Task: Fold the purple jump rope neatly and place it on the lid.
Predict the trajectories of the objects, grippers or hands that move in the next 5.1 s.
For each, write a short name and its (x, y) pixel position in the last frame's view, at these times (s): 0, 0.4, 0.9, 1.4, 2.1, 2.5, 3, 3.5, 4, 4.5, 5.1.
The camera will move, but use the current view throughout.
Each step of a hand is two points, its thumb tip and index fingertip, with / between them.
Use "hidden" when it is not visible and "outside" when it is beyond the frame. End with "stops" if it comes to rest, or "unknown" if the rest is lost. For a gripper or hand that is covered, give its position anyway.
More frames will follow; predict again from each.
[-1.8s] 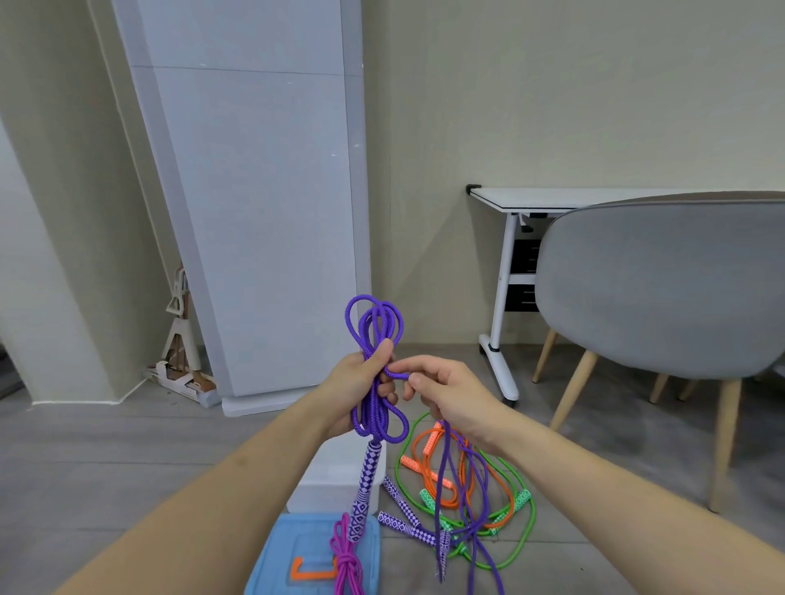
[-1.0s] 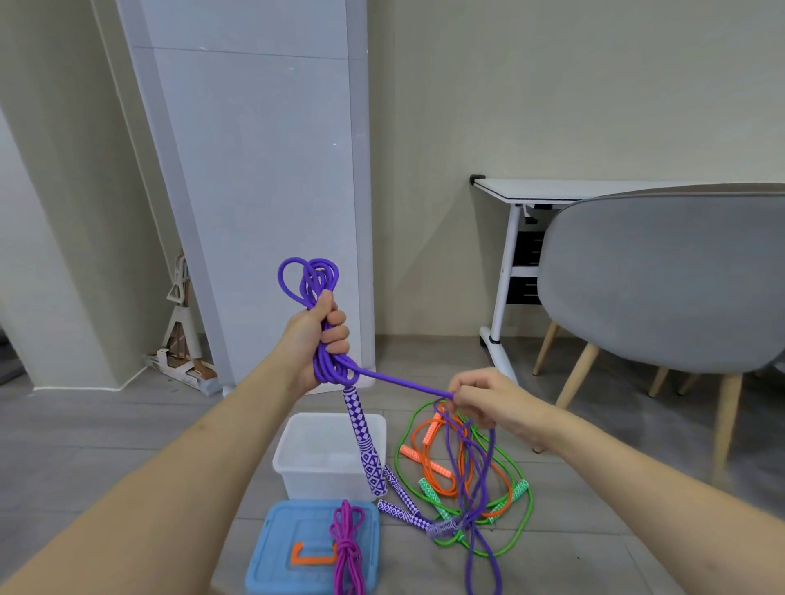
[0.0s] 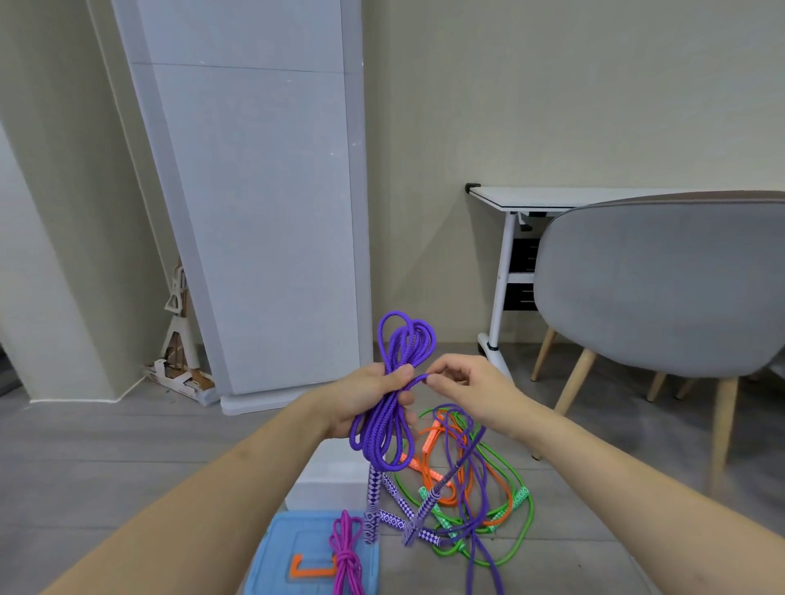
purple jump rope with patterned handles: (391, 393) (394, 385) (416, 396) (425, 395) (381, 337) (421, 424) (390, 357) (433, 394) (436, 452) (403, 369) (413, 344)
left hand: (416, 371)/(417, 384) (430, 395)/(424, 379) (424, 419)/(425, 403) (446, 426)/(430, 421) (400, 346)/(380, 349) (416, 460)/(403, 443) (397, 380)/(391, 379) (425, 432)/(419, 419) (409, 469)/(407, 468) (409, 400)/(403, 392) (428, 345)/(428, 345)
right hand: (423, 374)/(421, 383) (445, 380)/(433, 372) (415, 360)/(416, 374) (433, 347)/(460, 360) (457, 365)/(445, 374) (452, 402)/(467, 413) (428, 369)/(418, 388) (461, 402)/(477, 406) (428, 398)/(448, 403) (434, 370)/(417, 373) (439, 349)/(448, 358)

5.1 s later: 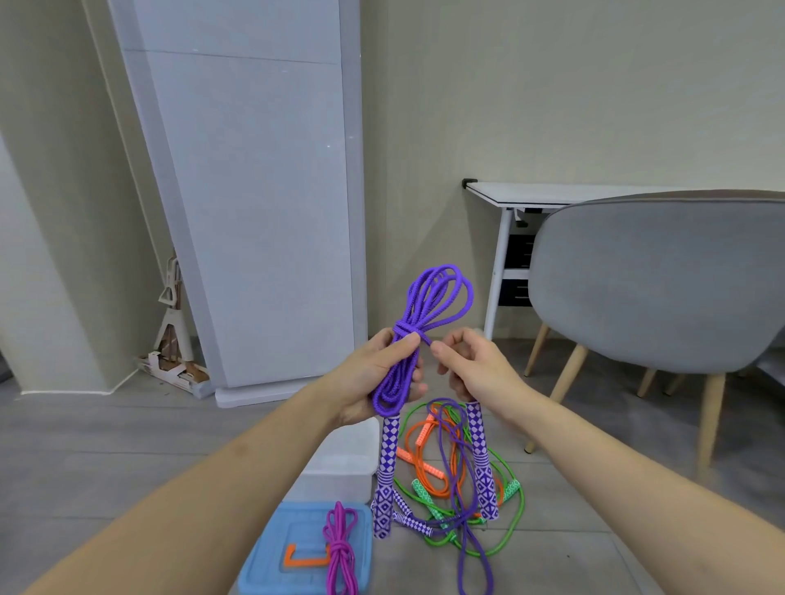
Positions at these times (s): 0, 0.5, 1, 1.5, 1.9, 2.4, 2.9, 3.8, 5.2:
purple jump rope with patterned handles: (407, 337) (412, 340) (413, 343) (414, 355) (420, 359) (421, 354) (424, 354) (421, 349) (423, 339)
left hand: (422, 338)/(423, 339) (413, 324)/(430, 339) (419, 336)/(428, 346) (421, 370)/(421, 363) (421, 360)/(442, 367) (421, 381)/(441, 355) (439, 378)/(436, 345) (428, 376)/(427, 346) (420, 308)/(422, 333)
right hand: (433, 343)/(442, 351) (426, 332)/(416, 349) (411, 369)/(413, 373) (416, 384)/(426, 386) (424, 386)/(428, 387) (429, 380)/(429, 375) (426, 373)/(439, 367) (429, 385)/(427, 359) (447, 370)/(448, 375)

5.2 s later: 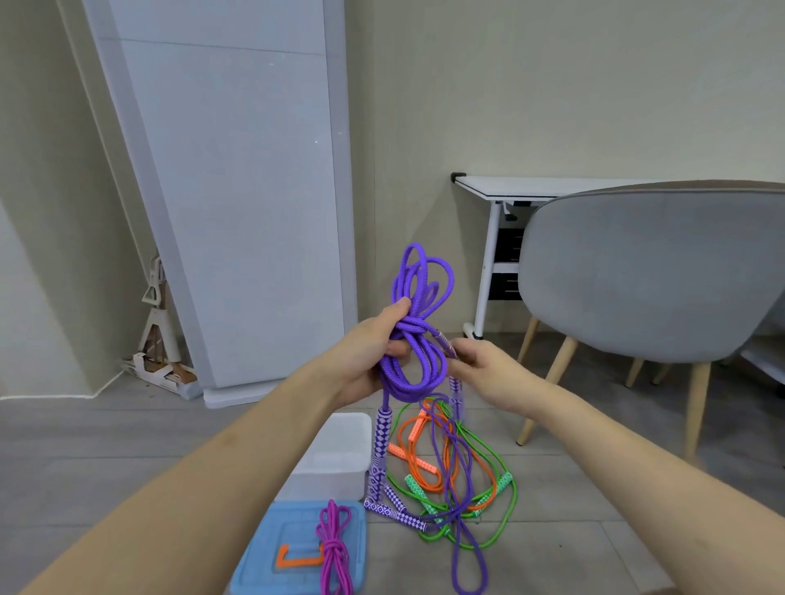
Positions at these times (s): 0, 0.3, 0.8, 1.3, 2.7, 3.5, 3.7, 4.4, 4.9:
purple jump rope with patterned handles: (413, 334) (410, 333) (421, 338) (415, 339) (423, 325) (403, 311) (407, 315) (386, 310) (381, 317)
left hand: (409, 302)/(412, 327) (403, 305)/(416, 332) (418, 308)/(433, 350) (415, 305)/(411, 343) (412, 298)/(426, 332) (380, 275)/(413, 302) (385, 278)/(409, 307) (362, 277)/(379, 300) (364, 284)/(376, 303)
right hand: (438, 364)/(439, 370) (458, 328)/(460, 337) (480, 289)/(468, 292) (472, 298)/(460, 303) (440, 324)/(440, 317) (423, 337)/(410, 341) (424, 335)/(403, 341) (396, 377)/(410, 343) (410, 323)/(405, 323)

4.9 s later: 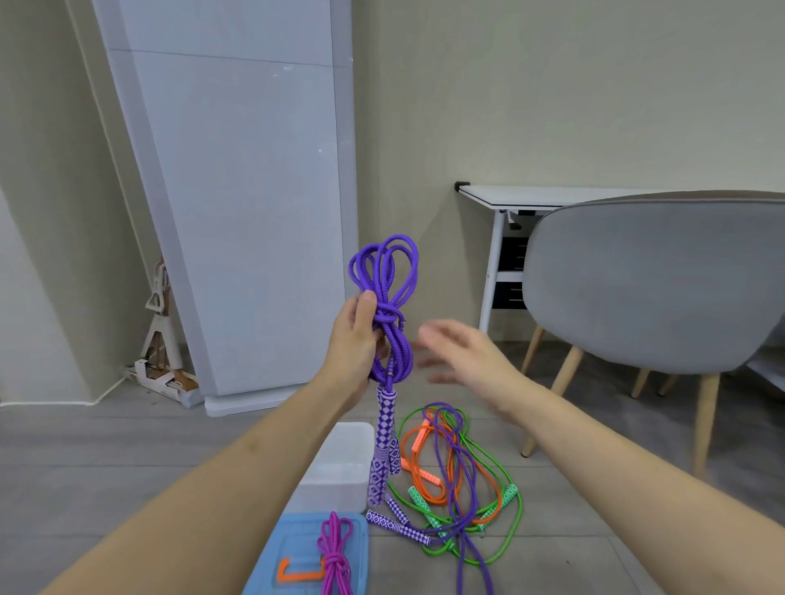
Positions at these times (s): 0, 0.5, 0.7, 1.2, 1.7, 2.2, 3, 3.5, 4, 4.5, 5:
purple jump rope with patterned handles: (389, 326) (424, 350) (430, 362) (460, 354) (485, 379) (468, 370) (451, 360) (442, 348) (431, 401) (396, 412) (322, 411)
left hand: (372, 293)/(384, 312) (413, 321)/(422, 347) (420, 331)/(420, 360) (463, 444)/(448, 386) (445, 434)/(427, 433) (441, 410)/(439, 408) (415, 392)/(416, 397) (412, 386)/(413, 391) (430, 418)/(427, 390) (406, 392)/(416, 396) (334, 396)/(344, 394)
right hand: (418, 333)/(413, 333) (458, 301)/(433, 303) (439, 300)/(421, 310) (474, 289)/(469, 305) (491, 323)/(513, 329) (483, 298)/(485, 312) (493, 289)/(507, 311) (491, 279)/(471, 285) (433, 305)/(439, 327) (418, 359)/(412, 376) (343, 461)/(346, 445)

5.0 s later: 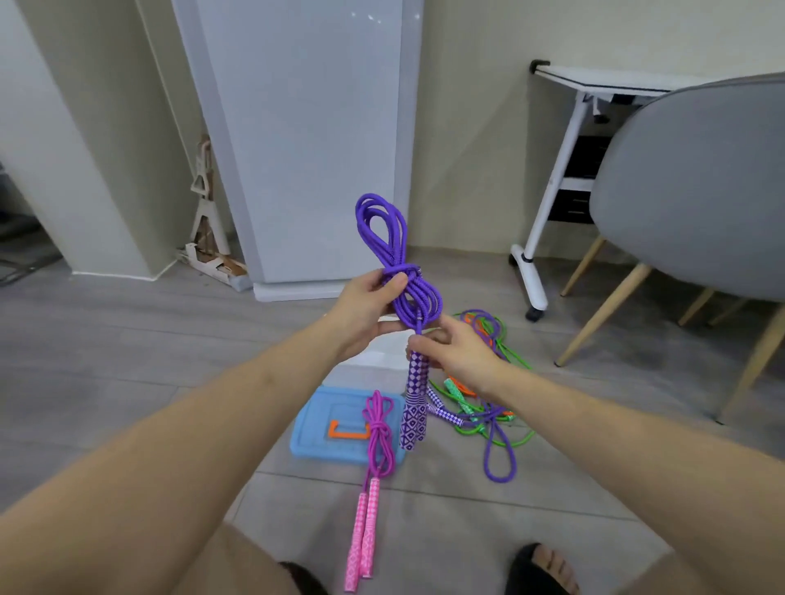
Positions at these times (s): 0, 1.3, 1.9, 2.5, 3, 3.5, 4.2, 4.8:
purple jump rope with patterned handles: (406, 285) (400, 432) (400, 432) (409, 442) stops
purple jump rope with patterned handles: (487, 413) (487, 413) (487, 413) (489, 386) (487, 379) (499, 373) (551, 360) (586, 373)
left hand: (404, 279)/(411, 280) (396, 445)/(386, 433) (383, 442)/(384, 434) (406, 414)/(408, 413) (408, 406)/(412, 404) (490, 309)/(486, 301) (479, 278)/(482, 276) (451, 229)/(463, 240)
right hand: (409, 342)/(410, 328) (408, 470)/(406, 457) (416, 465)/(408, 469) (473, 428)/(467, 419) (482, 405)/(480, 400) (498, 294)/(498, 295) (594, 240)/(589, 251) (591, 253)/(586, 264)

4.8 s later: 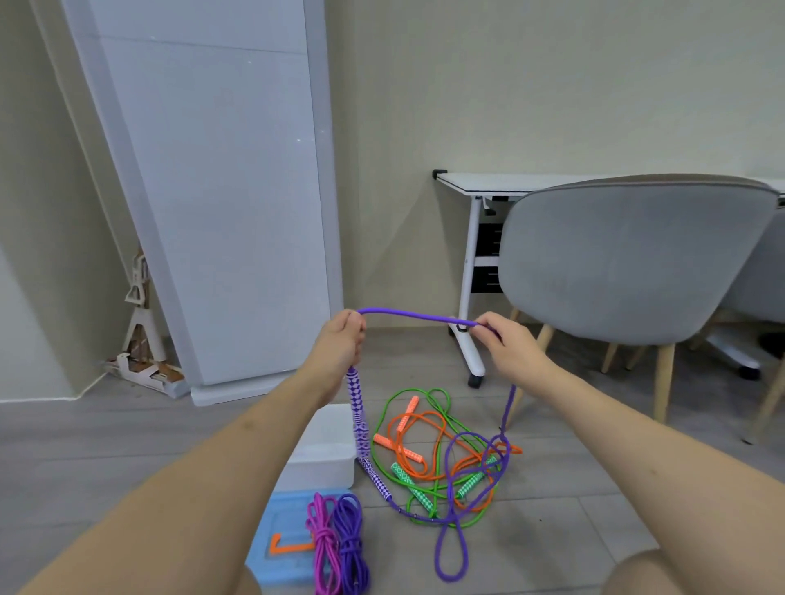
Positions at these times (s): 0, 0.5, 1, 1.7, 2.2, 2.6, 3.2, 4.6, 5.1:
purple jump rope with patterned handles: (497, 436) (488, 417) (467, 403) (470, 400) (479, 403) (473, 405) (462, 403) (486, 414) (474, 416)
left hand: (354, 321)/(363, 331) (370, 334)/(391, 333) (380, 319)/(391, 316) (380, 327)/(398, 324) (385, 322)/(404, 325) (387, 322)/(403, 321) (393, 330)/(405, 323) (374, 331)/(387, 341) (394, 344)/(405, 352)
right hand: (475, 328)/(473, 338) (481, 305)/(460, 297) (429, 291)/(429, 292) (452, 322)/(443, 314) (450, 314)/(442, 299) (428, 331)/(414, 321) (437, 330)/(416, 310) (446, 350)/(444, 356) (417, 359)/(417, 367)

